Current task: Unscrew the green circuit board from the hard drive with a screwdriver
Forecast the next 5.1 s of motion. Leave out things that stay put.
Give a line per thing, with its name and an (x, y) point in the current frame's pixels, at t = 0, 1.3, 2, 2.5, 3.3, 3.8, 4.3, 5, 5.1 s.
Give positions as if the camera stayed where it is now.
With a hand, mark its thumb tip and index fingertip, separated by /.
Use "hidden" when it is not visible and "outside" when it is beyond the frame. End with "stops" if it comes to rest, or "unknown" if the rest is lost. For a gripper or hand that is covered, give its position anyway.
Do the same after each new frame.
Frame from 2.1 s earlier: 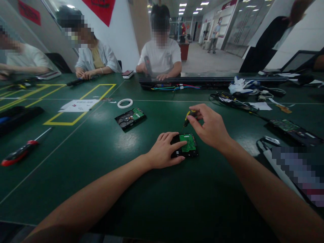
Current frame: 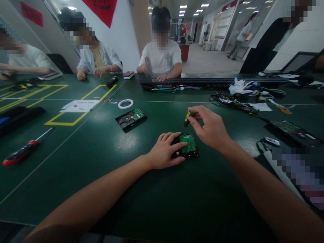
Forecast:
right hand: (190, 117)/(187, 110) (187, 118)/(183, 112) (191, 118)/(186, 113) (191, 120)/(184, 114) (194, 118)/(185, 114) (187, 119)/(187, 112) (192, 118)/(181, 111) (193, 118)/(182, 115) (192, 119)/(182, 111)

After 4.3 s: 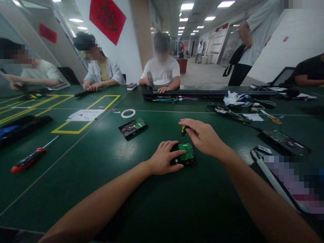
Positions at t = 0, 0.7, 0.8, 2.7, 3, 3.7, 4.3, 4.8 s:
black and yellow screwdriver: (184, 130) (185, 131) (184, 130) hidden hidden (239, 129) (189, 129) (188, 129)

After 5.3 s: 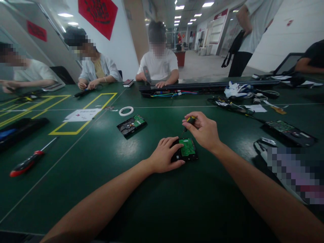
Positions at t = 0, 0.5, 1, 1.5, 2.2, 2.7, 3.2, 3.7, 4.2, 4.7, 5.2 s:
right hand: (184, 123)/(186, 117) (184, 123)/(186, 117) (184, 122)/(186, 116) (184, 122)/(187, 116) (183, 125)/(179, 116) (183, 125)/(177, 114) (182, 126)/(181, 118) (188, 123)/(182, 115) (188, 122)/(184, 116) (187, 124)/(187, 117) (191, 123)/(181, 121)

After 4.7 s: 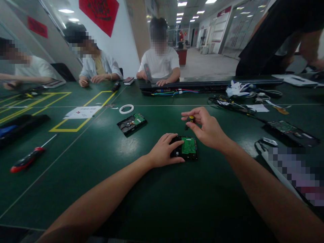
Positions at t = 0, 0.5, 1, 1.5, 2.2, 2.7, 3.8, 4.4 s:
right hand: (187, 123)/(188, 116) (192, 122)/(182, 120) (185, 123)/(186, 118) (190, 122)/(182, 116) (187, 123)/(184, 115) (186, 122)/(182, 117) (188, 121)/(185, 116) (189, 120)/(186, 116)

